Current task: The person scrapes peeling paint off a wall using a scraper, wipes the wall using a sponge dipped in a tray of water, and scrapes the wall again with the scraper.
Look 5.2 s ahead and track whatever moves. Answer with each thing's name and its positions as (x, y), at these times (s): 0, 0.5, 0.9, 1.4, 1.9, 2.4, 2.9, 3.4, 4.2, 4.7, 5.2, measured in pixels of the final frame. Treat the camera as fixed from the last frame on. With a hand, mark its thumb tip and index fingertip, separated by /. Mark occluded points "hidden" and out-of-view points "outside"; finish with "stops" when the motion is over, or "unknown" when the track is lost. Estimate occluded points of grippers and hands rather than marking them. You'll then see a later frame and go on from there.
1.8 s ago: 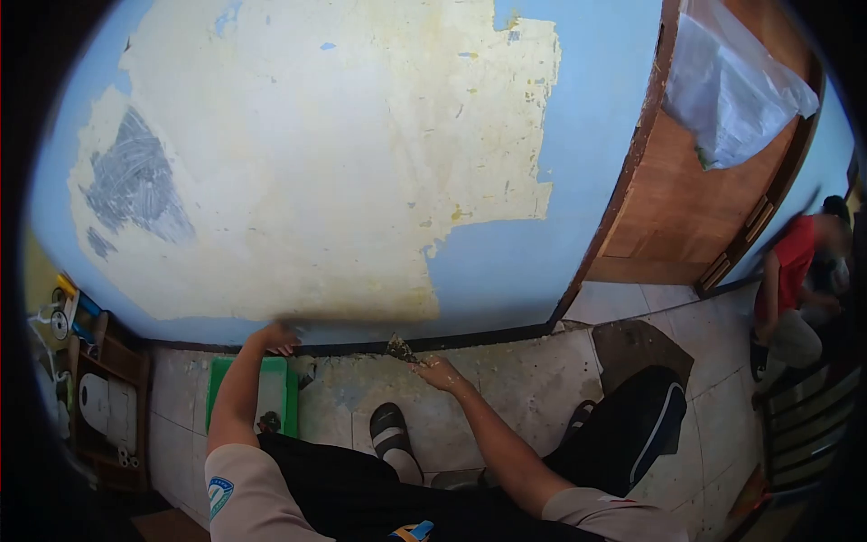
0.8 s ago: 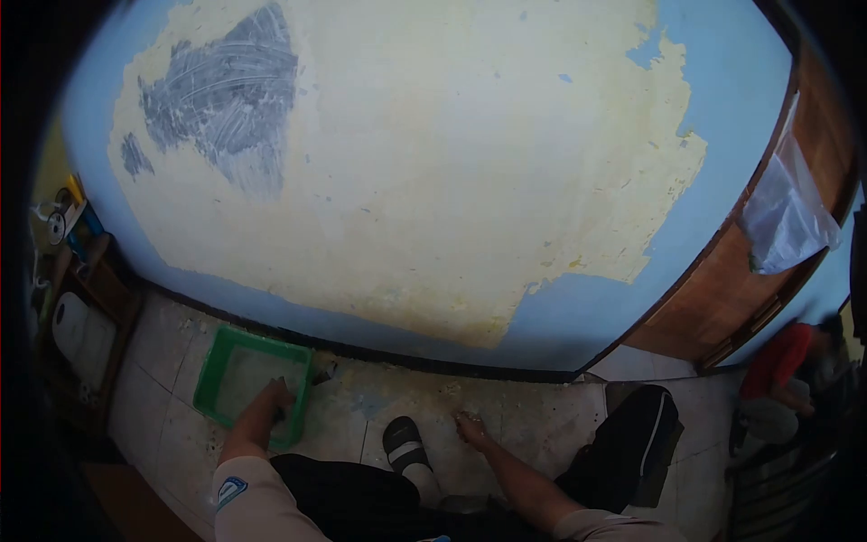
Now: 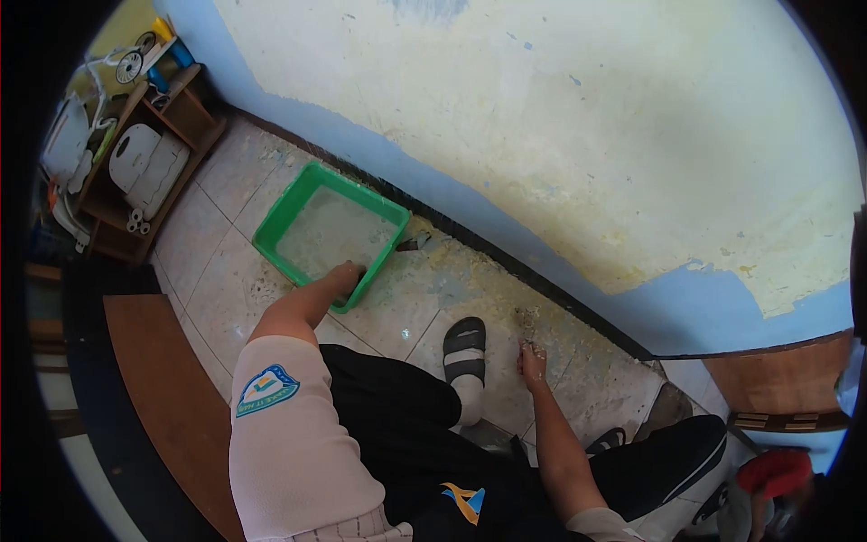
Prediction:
metal paint scraper: (524, 329) (525, 324) (529, 319) (529, 319) (501, 290) (509, 295) (538, 325) (537, 332) (508, 332) (515, 338) (517, 336)
dark grey and orange cleaning rag: (355, 276) (366, 271) (356, 255) (351, 260) (556, 278) (562, 291) (675, 352) hidden (852, 279) (794, 351) (800, 357)
left hand: (356, 282)/(360, 272) (358, 268)/(348, 262) (345, 250)/(335, 243) (354, 253)/(332, 243) (510, 253)/(484, 257) (515, 280)/(515, 252) (611, 306)/(599, 278) unknown
right hand: (520, 338)/(522, 353) (521, 334)/(519, 350) (525, 330)/(523, 348) (525, 331)/(521, 349) (502, 302)/(499, 319) (501, 303)/(497, 312) (535, 334)/(523, 348) (533, 339)/(519, 351) (499, 347)/(496, 358) (513, 353)/(504, 360) (514, 351)/(509, 355)

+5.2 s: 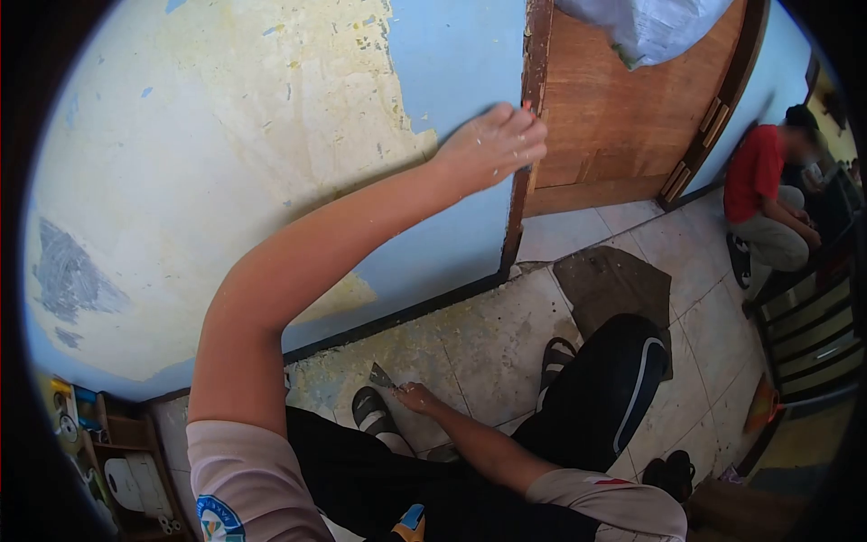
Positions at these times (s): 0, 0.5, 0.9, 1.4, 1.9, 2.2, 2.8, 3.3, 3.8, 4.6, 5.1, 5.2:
metal paint scraper: (383, 378) (389, 371) (387, 374) (389, 374) (392, 372) (388, 368) (337, 206) (453, 191) stops
dark grey and orange cleaning rag: (524, 125) (436, 85) (442, 161) (240, 311) (244, 436) hidden hidden hidden hidden hidden hidden hidden
left hand: (510, 140)/(521, 137) (426, 108)/(451, 82) (435, 176)/(445, 171) (242, 319)/(235, 296) (244, 431)/(232, 432) (253, 427)/(242, 426) (253, 311)/(255, 287) (441, 224)/(461, 207) (441, 223)/(463, 205) (442, 222)/(464, 206) (445, 220)/(464, 204) (445, 216)/(465, 203)
right hand: (387, 391)/(400, 393) (393, 382)/(403, 391) (391, 385)/(405, 392) (393, 384)/(407, 391) (397, 384)/(409, 390) (392, 384)/(405, 389) (357, 231)/(357, 253) (461, 218)/(459, 253) stops

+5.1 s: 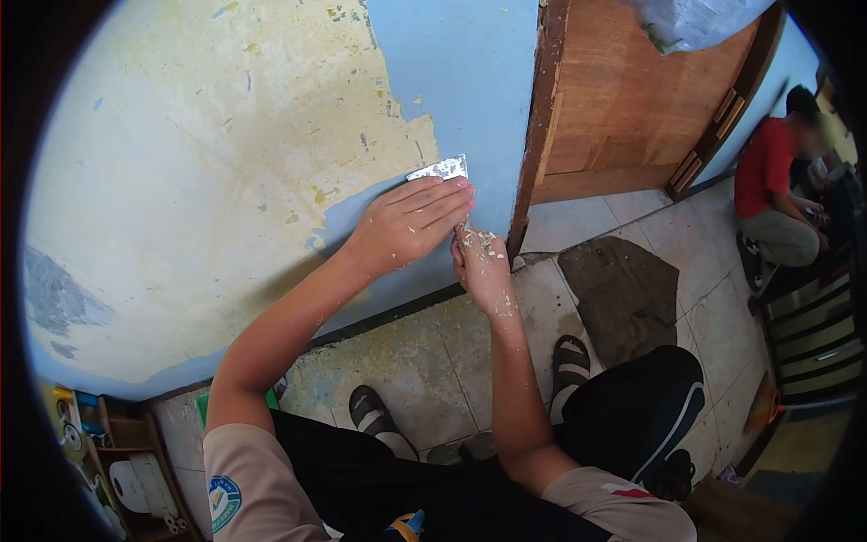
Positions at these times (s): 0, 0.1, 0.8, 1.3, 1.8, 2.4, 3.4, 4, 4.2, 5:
metal paint scraper: (450, 184) (450, 183) (448, 184) (443, 177) (443, 187) (438, 187) (432, 166) (437, 177) (435, 191) (432, 189)
left hand: (444, 220)/(466, 202) (444, 215)/(467, 200) (438, 216)/(462, 199) (438, 209)/(462, 192) (435, 219)/(456, 203) (430, 221)/(455, 202) (426, 201)/(449, 181) (428, 216)/(455, 191) (427, 226)/(455, 202) (423, 224)/(448, 201)
right hand: (462, 221)/(461, 257) (461, 219)/(461, 256) (454, 219)/(452, 256) (451, 213)/(449, 254) (446, 219)/(445, 257) (444, 218)/(444, 260) (442, 196)/(442, 241) (442, 213)/(442, 257) stops

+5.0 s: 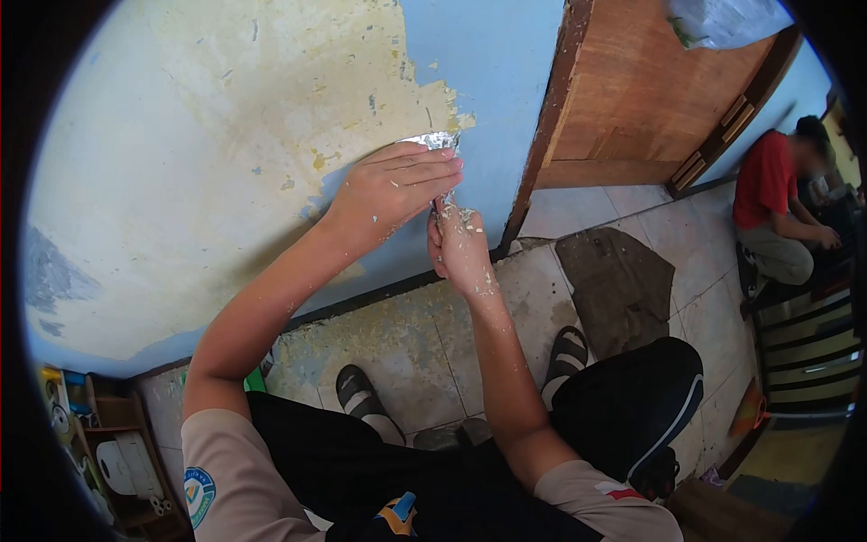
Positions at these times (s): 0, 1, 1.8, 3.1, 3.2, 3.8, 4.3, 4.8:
metal paint scraper: (439, 161) (444, 159) (448, 152) (457, 134) (457, 134) (456, 147) (452, 127) (450, 118)
left hand: (427, 197)/(456, 174) (429, 197)/(459, 173) (437, 187)/(464, 164) (450, 164)/(471, 147) (450, 166)/(471, 148) (449, 178)/(471, 160) (443, 159)/(467, 140) (441, 147)/(463, 132)
right hand: (443, 188)/(440, 237) (445, 191)/(445, 241) (456, 192)/(451, 237) (466, 173)/(466, 223) (466, 167)/(465, 217) (465, 177)/(463, 231) (459, 159)/(457, 214) (459, 151)/(457, 208)

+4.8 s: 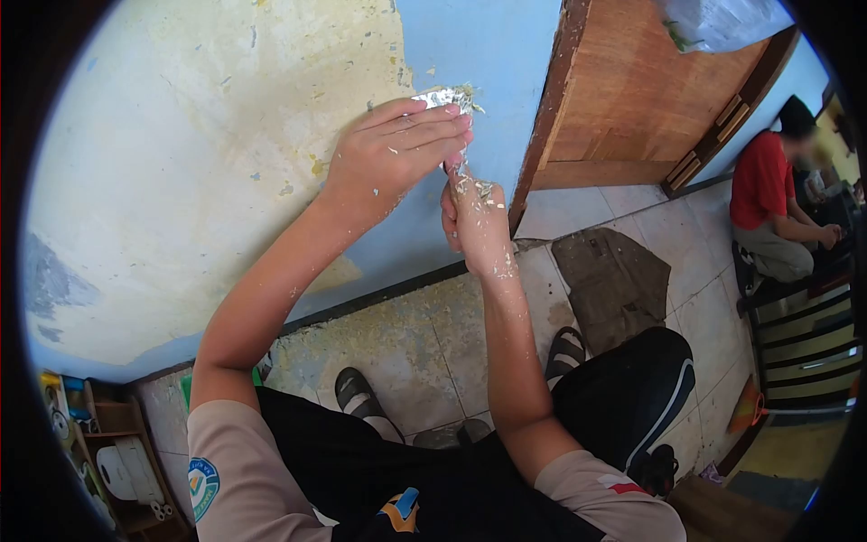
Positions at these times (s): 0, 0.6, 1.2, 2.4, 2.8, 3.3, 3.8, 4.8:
metal paint scraper: (447, 123) (447, 127) (442, 130) (430, 135) (425, 119) (418, 135) (403, 109) (398, 120)
left hand: (438, 153)/(461, 137) (439, 160)/(461, 144) (435, 162)/(454, 146) (423, 168)/(445, 149) (418, 154)/(440, 132) (413, 169)/(431, 149) (399, 146)/(419, 122) (392, 158)/(415, 134)
right hand: (456, 156)/(455, 212) (456, 159)/(456, 216) (451, 161)/(452, 218) (440, 164)/(445, 225) (439, 148)/(444, 213) (429, 164)/(439, 226) (420, 143)/(429, 209) (411, 145)/(426, 215)

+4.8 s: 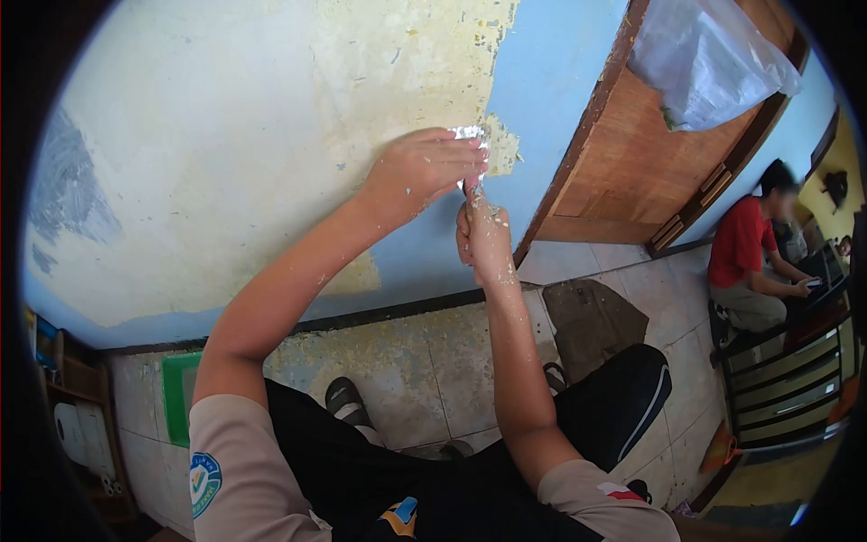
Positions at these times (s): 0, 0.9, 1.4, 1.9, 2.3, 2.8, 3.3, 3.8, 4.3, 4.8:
metal paint scraper: (470, 153) (473, 140) (476, 138) (475, 131) (482, 115) (482, 119) (485, 99) (485, 94) (482, 112) (492, 80)
left hand: (460, 180)/(482, 166) (463, 163)/(484, 152) (464, 162)/(488, 147) (464, 152)/(488, 137) (466, 142)/(492, 126) (468, 144)/(493, 130) (472, 121)/(493, 110) (469, 117)/(497, 103) (466, 133)/(498, 119) (474, 105)/(503, 90)
right hand: (475, 174)/(474, 229) (478, 161)/(476, 218) (483, 159)/(481, 217) (481, 147)/(479, 204) (487, 138)/(481, 197) unknown

